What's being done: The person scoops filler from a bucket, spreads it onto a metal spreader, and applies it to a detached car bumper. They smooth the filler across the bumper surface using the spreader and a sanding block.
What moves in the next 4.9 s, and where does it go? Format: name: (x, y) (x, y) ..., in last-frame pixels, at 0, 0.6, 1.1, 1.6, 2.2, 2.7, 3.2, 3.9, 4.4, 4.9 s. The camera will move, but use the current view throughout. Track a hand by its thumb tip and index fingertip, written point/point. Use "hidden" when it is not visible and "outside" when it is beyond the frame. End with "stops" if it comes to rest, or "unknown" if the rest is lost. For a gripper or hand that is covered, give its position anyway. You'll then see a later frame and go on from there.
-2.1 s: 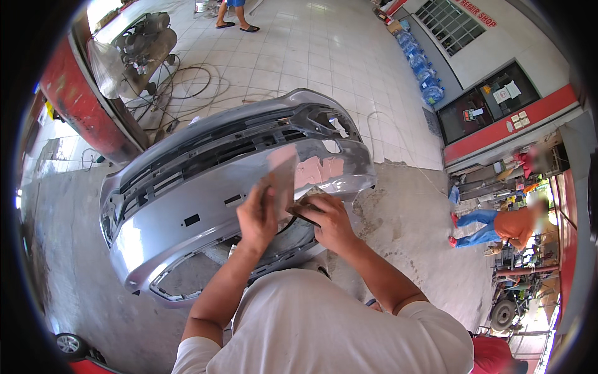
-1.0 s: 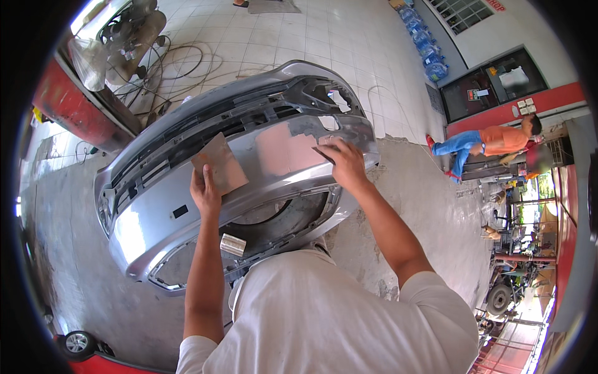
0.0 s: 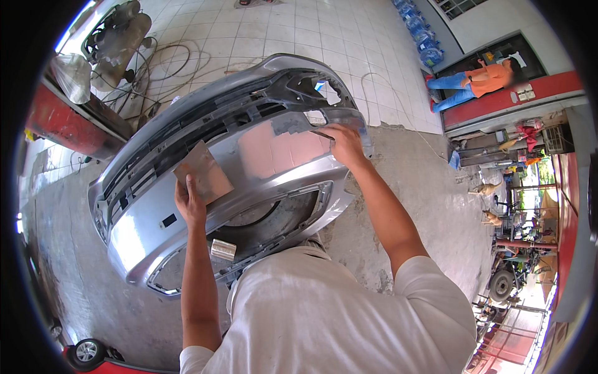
large metal filler plate: (203, 175) (202, 175) (268, 175) (215, 187) (241, 185) (223, 220) (168, 226) (166, 221) (165, 226) (164, 215)
small metal spreader: (323, 135) (333, 175) (306, 167) (332, 145) (290, 211) (272, 236) (239, 141) (264, 190) (244, 153) (267, 173)
left hand: (188, 175)/(190, 169) (188, 177)/(191, 170) (238, 171)/(244, 160) (196, 191)/(199, 180) (219, 189)/(224, 177) (208, 228)/(208, 218) (151, 235)/(155, 226) (151, 229)/(154, 220) (148, 233)/(152, 223) (147, 222)/(151, 212)
right hand: (334, 141)/(320, 130) (342, 182)/(327, 166) (320, 179)/(302, 164) (341, 151)/(328, 141) (293, 214)/(278, 197) (287, 238)/(259, 231) (252, 143)/(237, 140) (277, 189)/(258, 179) (256, 156)/(242, 149) (281, 178)/(261, 166)

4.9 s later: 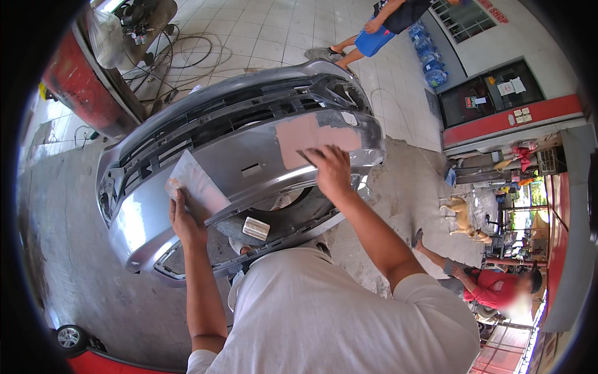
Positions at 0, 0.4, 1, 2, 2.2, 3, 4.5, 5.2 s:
large metal filler plate: (196, 187) (199, 193) (215, 178) (246, 129) (243, 152) (227, 166) (231, 170) (255, 155)
small metal spreader: (308, 158) (288, 126) (311, 179) (322, 155) (319, 125) (330, 155) (326, 130) (343, 128)
left hand: (176, 191)/(181, 183) (179, 195)/(183, 187) (195, 180)/(200, 172) (235, 137)/(236, 127) (225, 151)/(227, 145) (208, 166)/(212, 159) (213, 169)/(216, 164) (235, 155)/(239, 149)
right hand: (320, 165)/(303, 151) (299, 128)/(286, 122) (321, 191)/(306, 172) (334, 161)/(315, 151) (329, 128)/(314, 122) (338, 160)/(326, 148) (336, 136)/(325, 126) (351, 134)/(341, 123)

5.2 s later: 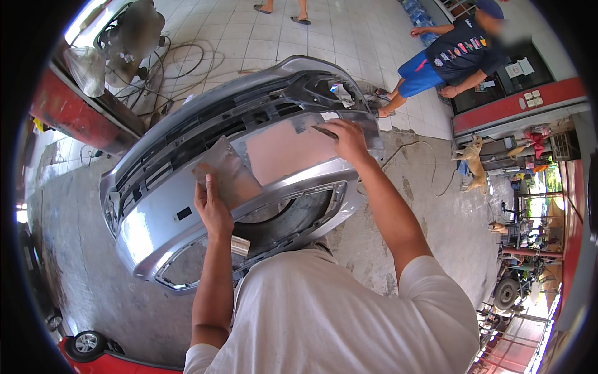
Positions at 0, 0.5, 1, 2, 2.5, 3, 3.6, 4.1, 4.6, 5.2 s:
large metal filler plate: (227, 174) (223, 183) (272, 178) (244, 185) (342, 222) (388, 231) (417, 218) (363, 240) (306, 241) (296, 236)
small metal spreader: (325, 131) (323, 146) (305, 218) (331, 192) (340, 222) (348, 252) (350, 244) (335, 205) (335, 205) (331, 200)
left hand: (205, 177)/(211, 169) (204, 184)/(208, 176) (248, 177)/(254, 169) (221, 185)/(226, 176) (321, 217)/(326, 207) (384, 227)/(380, 218) (415, 221)/(410, 215) (357, 225)/(359, 227) (296, 230)/(306, 233) (290, 225)/(294, 232)
right hand: (335, 137)/(322, 126) (336, 149)/(321, 140) (313, 214)/(303, 197) (344, 196)/(331, 180) (348, 254)/(349, 231) (389, 239)/(381, 240) (411, 230)/(416, 222) (364, 248)/(361, 250) (319, 213)/(318, 221) (317, 201)/(315, 213)

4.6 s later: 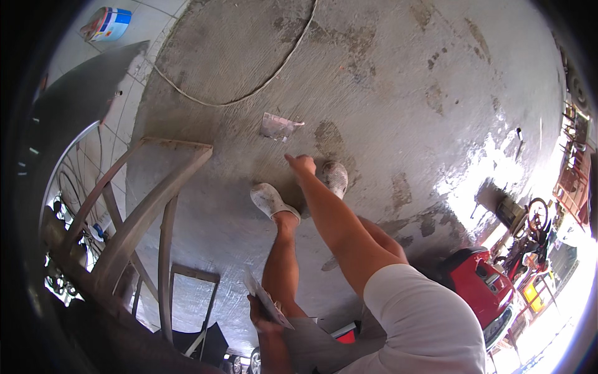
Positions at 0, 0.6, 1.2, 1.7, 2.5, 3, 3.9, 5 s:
large metal filler plate: (268, 301) (253, 301) (256, 300) (280, 270) hidden hidden hidden hidden
small metal spreader: (278, 127) (276, 128) (301, 132) hidden hidden hidden hidden hidden
left hand: (243, 297)/(258, 292) (231, 300)/(246, 296) (236, 298)/(247, 291) (237, 309)/(221, 261) unknown
right hand: (284, 158)/(298, 160) (268, 137)/(283, 152) (305, 139)/(306, 140) (443, 329)/(446, 331) unknown

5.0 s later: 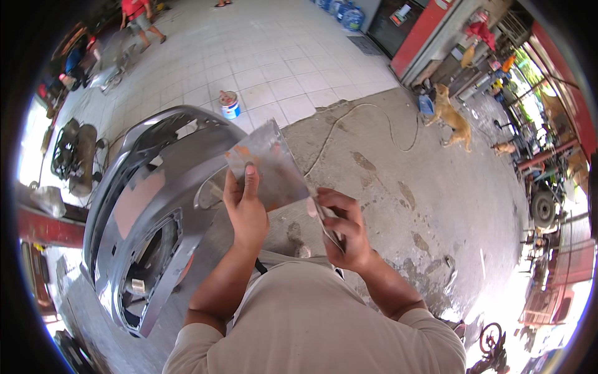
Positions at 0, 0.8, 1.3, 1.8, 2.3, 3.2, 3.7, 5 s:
large metal filler plate: (268, 168) (326, 39) (274, 21) (234, 54) (196, 94) (208, 118) (196, 130) (204, 138)
small metal spreader: (327, 224) (344, 79) (301, 46) outside (158, 65) (123, 232) (154, 162) (128, 233)
left hand: (250, 168)/(252, 158) (322, 44)/(319, 39) (267, 21)/(263, 24) (235, 46)/(232, 49) (196, 97)/(193, 103) (215, 115)/(218, 127) (202, 129)/(204, 141) (209, 135)/(212, 150)
right hand: (320, 226)/(316, 215) (344, 79)/(332, 75) (301, 41)/(291, 39) outside (158, 60)/(152, 69) (119, 220)/(122, 233) (151, 151)/(150, 162) (118, 228)/(127, 237)

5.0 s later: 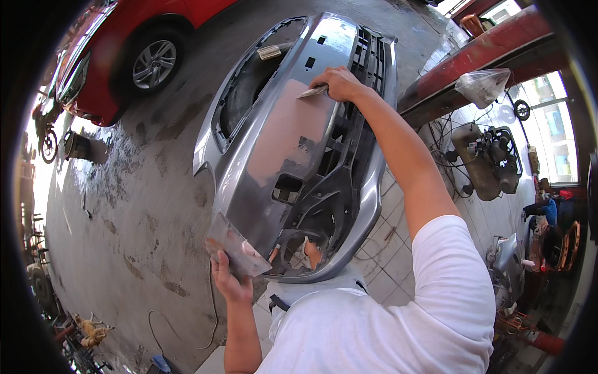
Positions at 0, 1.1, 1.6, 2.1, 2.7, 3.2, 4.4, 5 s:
large metal filler plate: (236, 248) (257, 282) (258, 279) (297, 241) (385, 282) (359, 276) (365, 198) (352, 190)
small metal spreader: (313, 92) (287, 74) (314, 96) (362, 256) (392, 287) (390, 282) (446, 154) (394, 139)
left hand: (220, 253)/(219, 237) (243, 292)/(234, 281) (242, 289)/(236, 273) (286, 249)/(271, 235) (379, 293)/(376, 280) (355, 282)/(345, 264) (365, 202)/(343, 200) (346, 191)/(334, 189)
right hand: (331, 88)/(312, 87) (303, 72)/(288, 72) (326, 89)/(313, 84) (360, 266)/(361, 250) (376, 304)/(378, 303) (383, 299)/(393, 302) (461, 151)/(442, 139) (394, 158)/(388, 149)

